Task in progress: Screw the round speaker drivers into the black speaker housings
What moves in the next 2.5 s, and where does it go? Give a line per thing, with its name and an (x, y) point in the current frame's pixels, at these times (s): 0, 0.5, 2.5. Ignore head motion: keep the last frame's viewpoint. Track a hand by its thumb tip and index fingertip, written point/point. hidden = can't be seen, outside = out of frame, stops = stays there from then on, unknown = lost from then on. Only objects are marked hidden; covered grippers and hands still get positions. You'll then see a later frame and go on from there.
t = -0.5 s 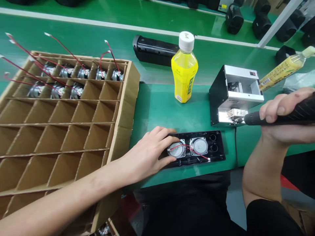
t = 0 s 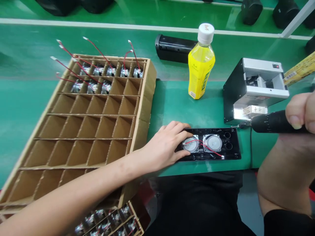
black electric screwdriver: hidden (258, 87) (232, 73)

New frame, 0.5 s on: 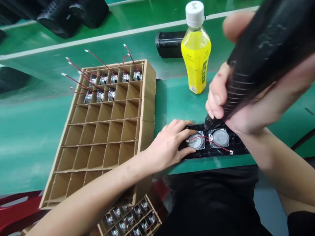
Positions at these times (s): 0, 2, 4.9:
black electric screwdriver: (263, 59) (225, 46) hidden
left hand: (196, 148)/(197, 134) (195, 149)/(196, 135) (197, 136)/(200, 137)

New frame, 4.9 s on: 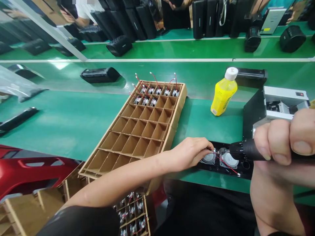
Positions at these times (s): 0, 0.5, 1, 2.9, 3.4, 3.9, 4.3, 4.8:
black electric screwdriver: hidden (254, 149) (252, 149) hidden (256, 120) (297, 135) outside outside
left hand: (211, 152)/(212, 154) (215, 158)/(212, 156) (213, 157)/(213, 156) (209, 168)/(209, 147) (206, 163)/(209, 150) (208, 148)/(210, 150) (205, 145)/(213, 154) (208, 148)/(213, 158)

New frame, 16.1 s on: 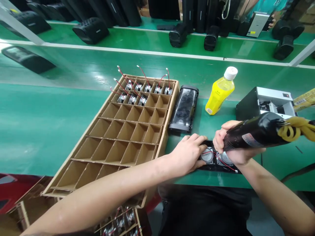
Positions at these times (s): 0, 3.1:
black electric screwdriver: (253, 133) (257, 147)
black housing panel with two round drivers: (217, 157) (235, 160)
left hand: (205, 164)/(206, 150) (215, 171)/(229, 158)
right hand: (261, 138)/(219, 129) outside/(274, 142)

